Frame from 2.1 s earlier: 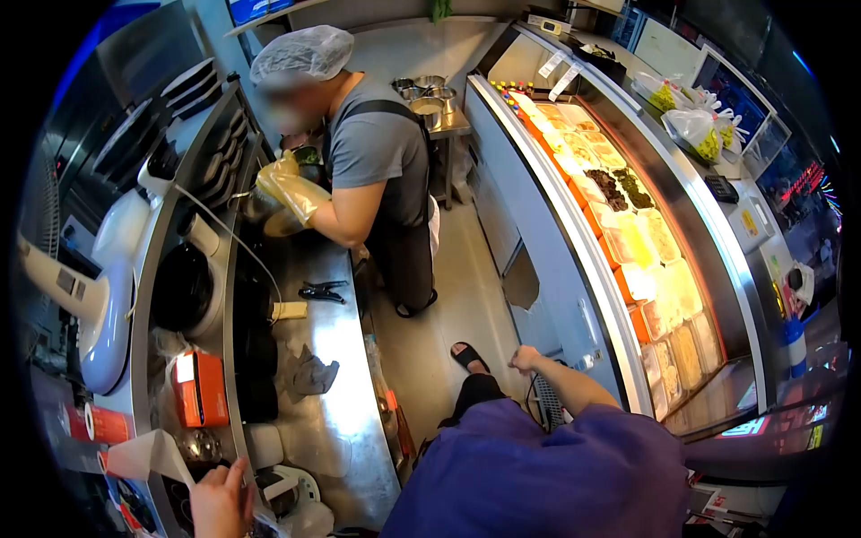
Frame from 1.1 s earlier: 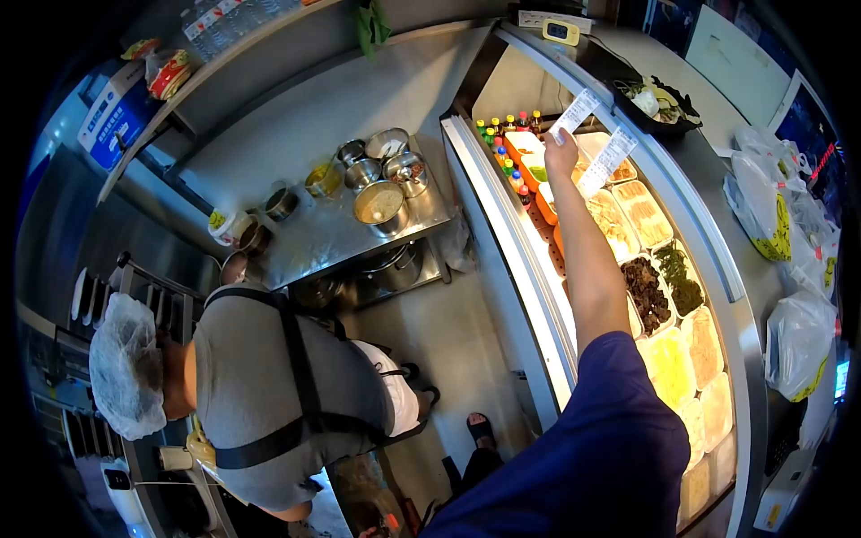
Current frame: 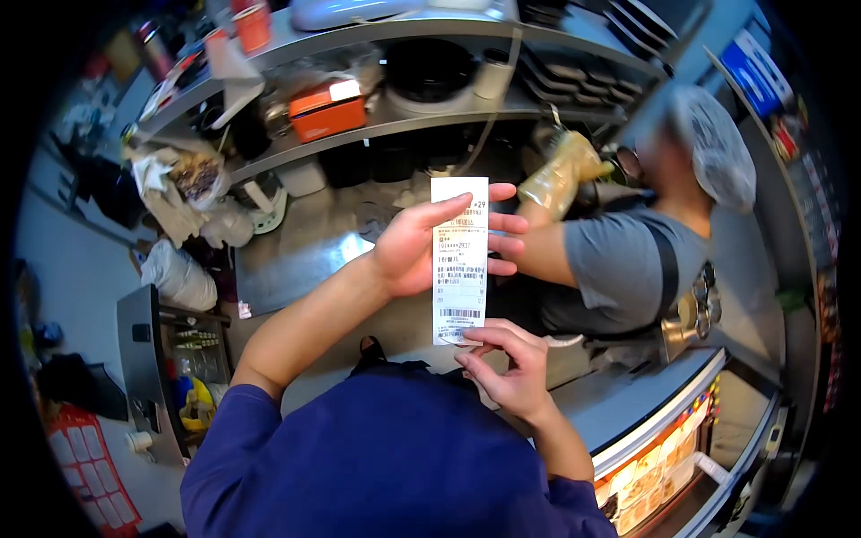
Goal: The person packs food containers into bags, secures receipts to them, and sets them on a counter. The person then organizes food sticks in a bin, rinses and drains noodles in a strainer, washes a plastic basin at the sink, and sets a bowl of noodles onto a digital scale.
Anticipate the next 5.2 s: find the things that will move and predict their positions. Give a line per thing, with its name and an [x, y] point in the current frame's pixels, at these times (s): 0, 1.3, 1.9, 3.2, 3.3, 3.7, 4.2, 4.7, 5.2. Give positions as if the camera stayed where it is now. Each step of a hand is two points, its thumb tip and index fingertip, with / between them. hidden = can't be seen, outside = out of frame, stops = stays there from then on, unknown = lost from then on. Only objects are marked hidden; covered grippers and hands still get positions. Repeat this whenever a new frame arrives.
white printed receipt: [460, 261] [277, 148] [293, 135] [350, 108] [351, 108] [318, 217] [264, 291] [295, 251] [297, 250]
clear plastic lid: hidden hidden hidden [292, 206] [292, 206] [292, 206] [302, 227] [319, 208] [342, 243]
left hand: [466, 191]/[512, 192] [262, 102]/[293, 95] [276, 88]/[305, 85] [347, 130]/[350, 128] [348, 130]/[351, 128] [308, 216]/[307, 217] [248, 260]/[250, 261] [285, 218]/[288, 212] [306, 231]/[315, 223]
right hand: [465, 354]/[467, 334] [309, 199]/[298, 186] [315, 171]/[308, 160] [342, 82]/[346, 77] [345, 82]/[346, 77] [325, 114]/[327, 114] [299, 258]/[299, 256] [349, 224]/[351, 223] [379, 245]/[378, 247]

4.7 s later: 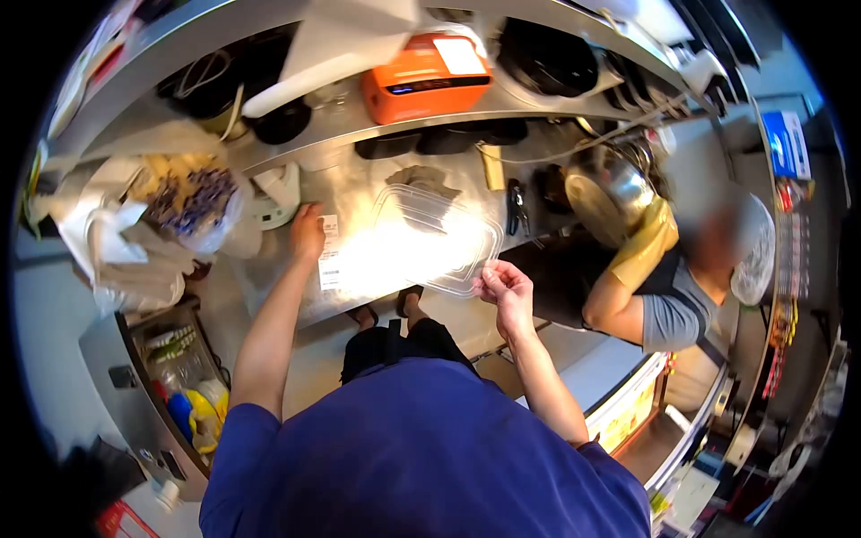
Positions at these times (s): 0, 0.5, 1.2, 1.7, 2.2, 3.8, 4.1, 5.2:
clear plastic lid: [433, 242] [477, 294] [538, 307] [560, 312] hidden hidden hidden [521, 271]
black plastic ingredient tray: hidden hidden [707, 457] [707, 446] [709, 442] [688, 238] [693, 267] [585, 161]
left hand: [319, 216]/[322, 205] [426, 281]/[426, 261] [563, 316]/[562, 313] [580, 316]/[578, 312] [560, 301]/[556, 298] [535, 383]/[531, 387] [547, 337]/[545, 344] [513, 283]/[508, 275]
right hand: [485, 270]/[483, 266] [538, 310]/[532, 308] [643, 411]/[639, 411] [704, 450]/[699, 449] [700, 452]/[699, 451] [687, 248]/[689, 248] [688, 282]/[691, 284] [612, 173]/[612, 175]

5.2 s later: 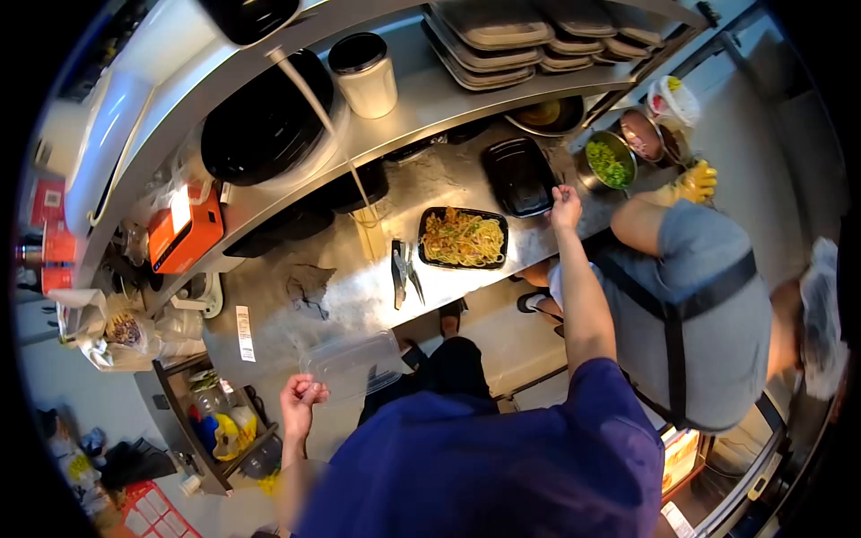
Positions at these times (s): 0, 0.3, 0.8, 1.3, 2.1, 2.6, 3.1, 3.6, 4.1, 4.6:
clear plastic lid: [355, 366] [405, 286] [462, 235] [468, 240] [468, 240] [466, 246] [306, 348] [269, 358] [286, 321] [270, 320]
black container of noodles: [463, 238] [463, 238] [463, 238] [467, 244] [467, 245] [469, 249] [315, 349] [277, 356] [295, 321] [278, 320]
gray wiping cloth: [309, 288] [309, 288] [309, 288] [309, 288] [309, 288] [309, 288] [309, 288] [307, 299] [252, 330] [294, 313]
left hand: [316, 386]/[312, 377] [355, 300]/[356, 292] [415, 225]/[412, 228] [424, 247]/[427, 236] [447, 273]/[459, 230] [436, 243]/[427, 245] [267, 352]/[287, 346] [238, 359]/[248, 354] [252, 328]/[263, 323] [238, 330]/[250, 323]
right hand: [555, 187]/[559, 188] [509, 224]/[502, 236] [506, 232]/[506, 231] [515, 234]/[514, 226] [500, 265]/[497, 223] [496, 251]/[509, 243] [315, 342]/[322, 321] [295, 303]/[297, 291] [249, 355]/[242, 338] [278, 300]/[285, 296]

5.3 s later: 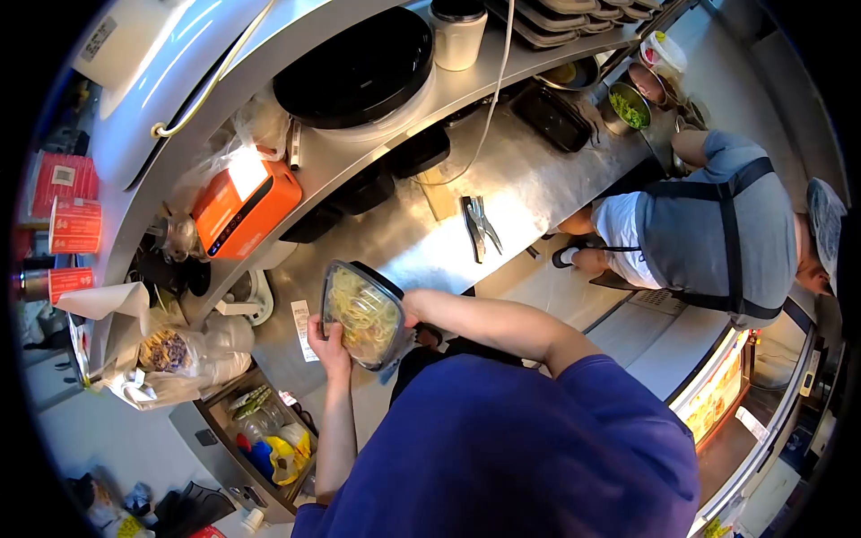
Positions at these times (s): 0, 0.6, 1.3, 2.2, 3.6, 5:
clear plastic lid: [361, 315] [370, 297] [350, 327] [343, 308] [377, 309] [381, 278]
black container of noodles: [363, 315] [370, 297] [358, 324] [346, 304] [378, 310] [381, 280]
gray wiping cloth: [402, 340] [389, 242] [507, 167] [366, 278] [433, 247] [438, 214]
left hand: [337, 322]/[327, 315] [365, 318]/[355, 305] [348, 341]/[370, 332] [341, 324]/[350, 314] [369, 328]/[348, 303] [188, 484]/[186, 487]
right hand: [364, 298]/[353, 312] [391, 239]/[374, 240] [507, 179]/[501, 162] [356, 267]/[341, 286] [407, 257]/[390, 225] [233, 446]/[219, 436]

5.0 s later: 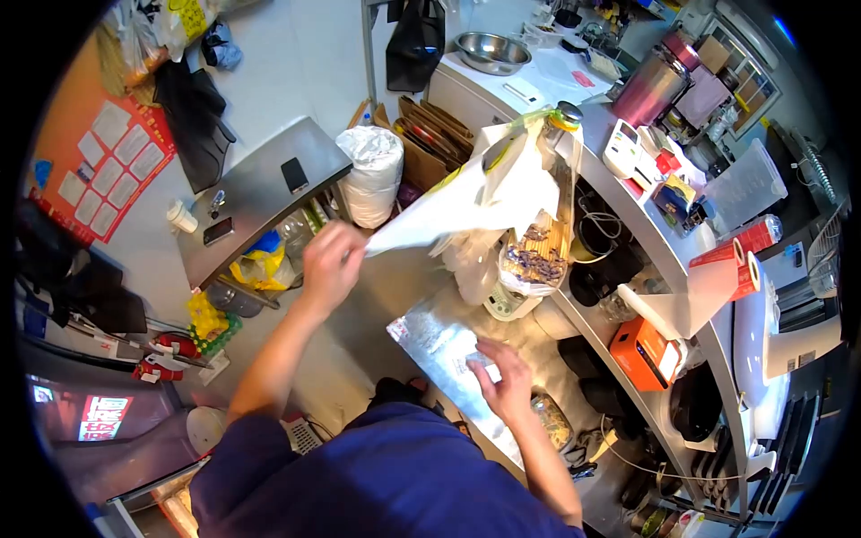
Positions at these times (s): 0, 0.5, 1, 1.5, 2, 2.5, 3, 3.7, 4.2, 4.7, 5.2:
clear plastic lid: [549, 420] [549, 420] [549, 420] [549, 420] [560, 437] [564, 428] [548, 435] [563, 422] stops
white plastic bag with yellow print: [451, 208] [327, 307] [457, 360] [472, 407] [458, 377] [519, 450] [537, 408] [538, 425] [537, 432] [546, 426] [546, 426]
left hand: [362, 247]/[361, 244] [302, 366]/[301, 360] [470, 357]/[477, 359] [509, 413]/[510, 404] [481, 401]/[482, 403] [563, 425]/[555, 411] [549, 429]/[544, 410] [582, 390]/[576, 377] [563, 420]/[567, 413] [483, 368]/[482, 348] [463, 356]/[464, 345]
right hand: [472, 365]/[484, 346] [378, 318]/[380, 320] [498, 393]/[504, 394] [561, 448]/[569, 431] [572, 453]/[574, 449] [621, 461]/[617, 454] [575, 443]/[572, 439] [608, 450]/[609, 444] [618, 453]/[621, 450] [552, 254]/[558, 241] [558, 229]/[565, 233]

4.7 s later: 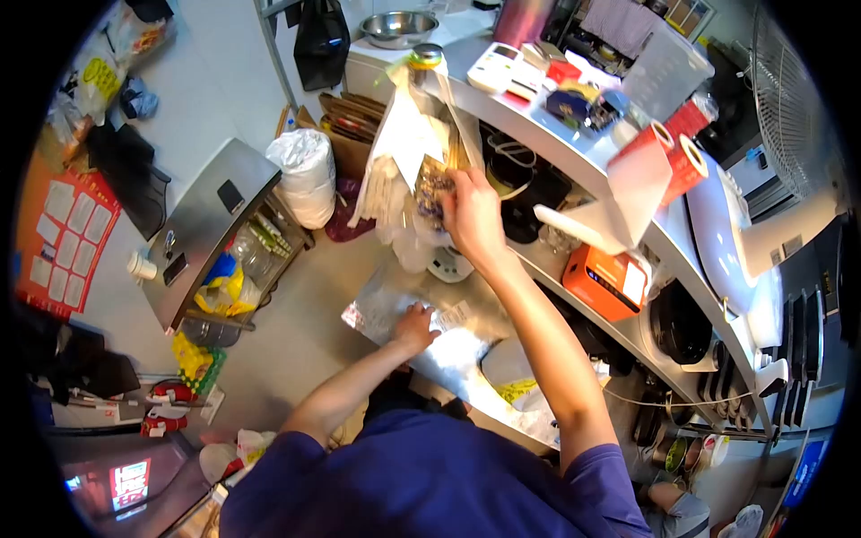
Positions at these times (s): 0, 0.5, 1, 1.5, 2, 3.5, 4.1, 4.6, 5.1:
white printed receipt: [445, 319] [445, 319] [447, 308] [502, 330] [542, 327] [538, 391] [536, 388] [529, 386] [528, 386]
white plastic bag with yellow print: [522, 381] [522, 381] [522, 381] [522, 381] [521, 380] [518, 361] [523, 359] stops
wrapped pair of chopsticks: hidden [448, 133] [550, 241] [590, 369] hidden hidden hidden hidden hidden
black plier stapler: [576, 420] [576, 420] [576, 420] [576, 420] [576, 420] [578, 421] [605, 398] [576, 363] [559, 360]
left hand: [437, 333]/[431, 313] [418, 325]/[418, 315] [431, 323]/[426, 304] [508, 354]/[520, 343] [555, 353]/[554, 346] [538, 377]/[542, 371] stops
right hand: [446, 194]/[449, 179] [446, 167]/[455, 169] [600, 288]/[609, 274] [625, 382]/[628, 379] [588, 405]/[588, 405] [573, 431]/[573, 424] [633, 401]/[635, 385] [599, 356]/[600, 342] [568, 349]/[570, 349]

